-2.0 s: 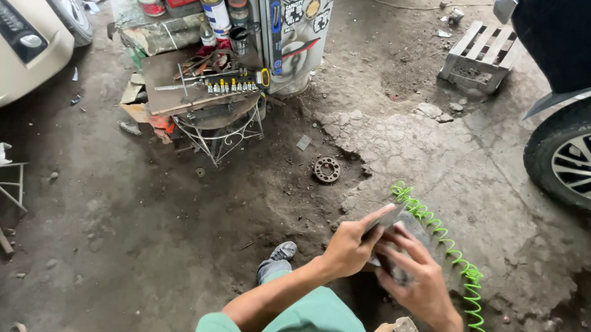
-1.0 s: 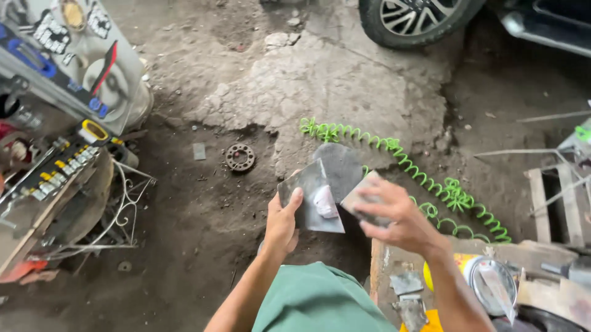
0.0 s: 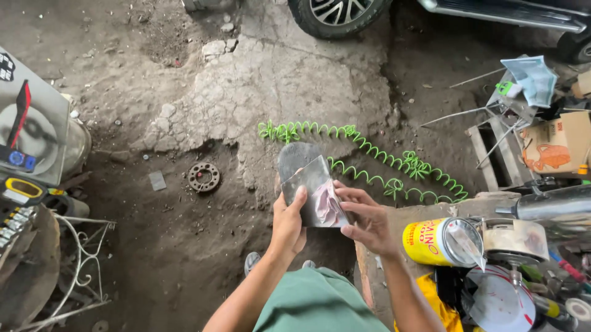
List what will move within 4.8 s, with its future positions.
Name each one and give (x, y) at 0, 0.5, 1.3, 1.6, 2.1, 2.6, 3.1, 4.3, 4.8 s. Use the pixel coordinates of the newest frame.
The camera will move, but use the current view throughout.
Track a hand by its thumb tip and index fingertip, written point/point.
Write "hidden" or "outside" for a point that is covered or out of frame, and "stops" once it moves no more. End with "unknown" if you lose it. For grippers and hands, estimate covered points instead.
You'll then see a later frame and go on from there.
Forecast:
large metal putty spreader with pink filler: (314, 193) (318, 188) (331, 195) (324, 200) (339, 188) (333, 198) stops
small metal putty spreader: (349, 208) (358, 210) (368, 211) (372, 219) (355, 220) (366, 216) (370, 223) (365, 217) (353, 222)
left hand: (302, 189)/(304, 178) (312, 188)/(310, 167) (320, 189)/(319, 173) (310, 194)/(315, 183) (336, 191)/(338, 166) (324, 192)/(323, 173) stops
right hand: (342, 230)/(341, 207) (351, 240)/(343, 217) (363, 236)/(359, 213) (365, 245)/(359, 223) (348, 245)/(338, 225) (358, 248)/(359, 225) (369, 254)/(361, 229) (360, 247)/(353, 225) (353, 252)/(342, 232)

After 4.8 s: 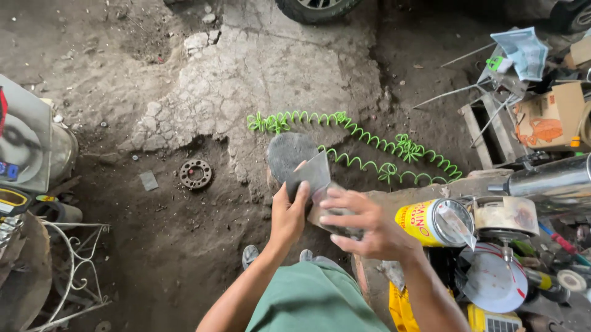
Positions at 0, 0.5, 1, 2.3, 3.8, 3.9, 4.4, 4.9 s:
large metal putty spreader with pink filler: (311, 186) (309, 194) (313, 182) (318, 183) (317, 184) (316, 185) (314, 191) (332, 178)
small metal putty spreader: (334, 212) (366, 196) (331, 218) (346, 211) (345, 202) (349, 209) (353, 206) (348, 206)
left hand: (307, 184)/(305, 167) (302, 189)/(302, 168) (308, 184)/(308, 158) (314, 183)/(313, 162) (317, 183)/(314, 165) (314, 182)/(312, 164) (300, 185)/(305, 179) (329, 183)/(332, 156)
right hand: (335, 242)/(323, 222) (360, 222)/(355, 200) (328, 248)/(313, 226) (349, 246)/(339, 221) (345, 232)/(337, 207) (347, 236)/(336, 214) (349, 237)/(344, 211) (341, 236)/(332, 213)

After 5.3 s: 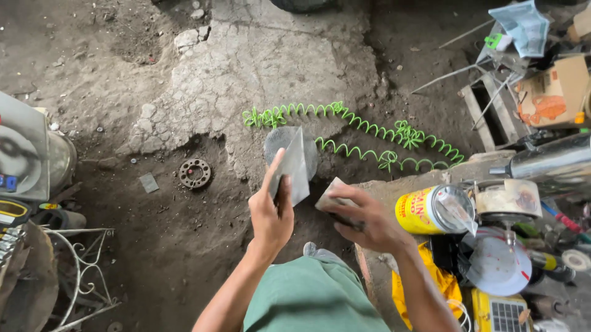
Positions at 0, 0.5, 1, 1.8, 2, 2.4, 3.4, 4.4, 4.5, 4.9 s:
large metal putty spreader with pink filler: (290, 172) (296, 186) (306, 187) (302, 191) (313, 178) (293, 171) (297, 178) (299, 170) (292, 168) (296, 182)
small metal putty spreader: (340, 203) (361, 189) (352, 193) (363, 191) (332, 202) (332, 207) (323, 189) (319, 200) (316, 201) (330, 192)
left hand: (287, 177)/(280, 152) (283, 182)/(281, 163) (301, 184)/(299, 164) (295, 186)/(295, 168) (312, 186)/(313, 160) (289, 178)/(284, 153) (296, 176)/(293, 158) (294, 173)/(293, 147) (286, 170)/(282, 145) (283, 176)/(284, 159)
right hand: (338, 228)/(326, 208) (359, 218)/(348, 194) (350, 221)/(339, 198) (359, 215)/(347, 192) (329, 233)/(313, 209) (333, 232)/(320, 215) (325, 221)/(314, 198) (321, 229)/(302, 209) (324, 227)/(305, 209) (327, 225)/(323, 201)

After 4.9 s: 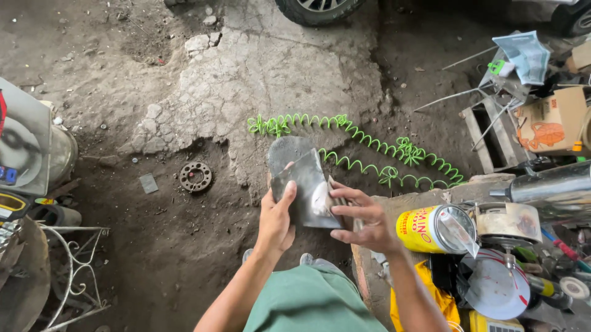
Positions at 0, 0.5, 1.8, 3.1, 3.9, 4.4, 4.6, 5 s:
large metal putty spreader with pink filler: (306, 191) (307, 190) (316, 185) (307, 185) (303, 194) (219, 180) (226, 189) (162, 159)
small metal putty spreader: (340, 203) (356, 195) (332, 209) (343, 216) (332, 199) (279, 208) (256, 204) (199, 141)
left hand: (293, 185)/(294, 168) (301, 187)/(297, 168) (314, 193)/(315, 167) (302, 184)/(300, 166) (302, 198)/(302, 173) (219, 188)/(204, 163) (215, 188)/(210, 171) (151, 158)/(143, 144)
right hand: (335, 236)/(333, 212) (353, 222)/(345, 198) (328, 239)/(315, 216) (345, 246)/(333, 225) (330, 228)/(319, 203) (284, 232)/(269, 217) (261, 235)/(250, 217) (214, 165)/(189, 153)

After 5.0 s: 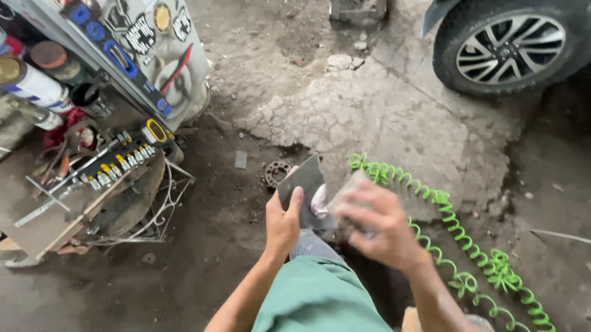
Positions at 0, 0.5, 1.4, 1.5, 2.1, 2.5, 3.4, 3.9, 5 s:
large metal putty spreader with pink filler: (306, 193) (305, 89) outside outside outside outside outside outside outside
small metal putty spreader: (353, 202) (323, 97) outside outside outside outside outside outside outside
left hand: (299, 189)/(297, 171) (300, 85)/(300, 77) outside outside outside outside outside outside outside
right hand: (352, 229)/(342, 210) (330, 125)/(312, 106) outside outside outside outside outside outside outside

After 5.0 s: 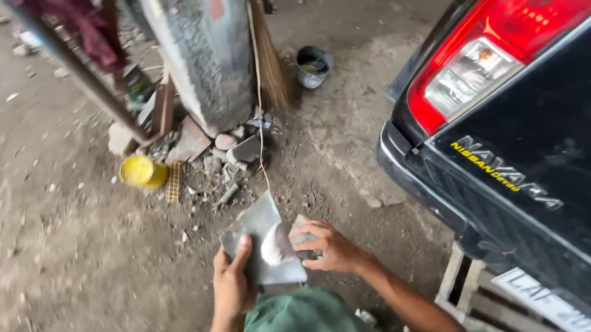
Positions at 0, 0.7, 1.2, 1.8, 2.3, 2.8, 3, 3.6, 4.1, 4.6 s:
large metal putty spreader with pink filler: (262, 243) (312, 69) outside outside outside outside outside outside outside outside
small metal putty spreader: (306, 237) (376, 63) (419, 21) outside outside outside outside outside outside outside
left hand: (244, 239)/(250, 230) (307, 60)/(310, 62) outside outside outside outside outside outside outside outside
right hand: (306, 265)/(296, 248) (395, 63)/(383, 56) (437, 24)/(427, 16) outside outside outside outside outside outside outside

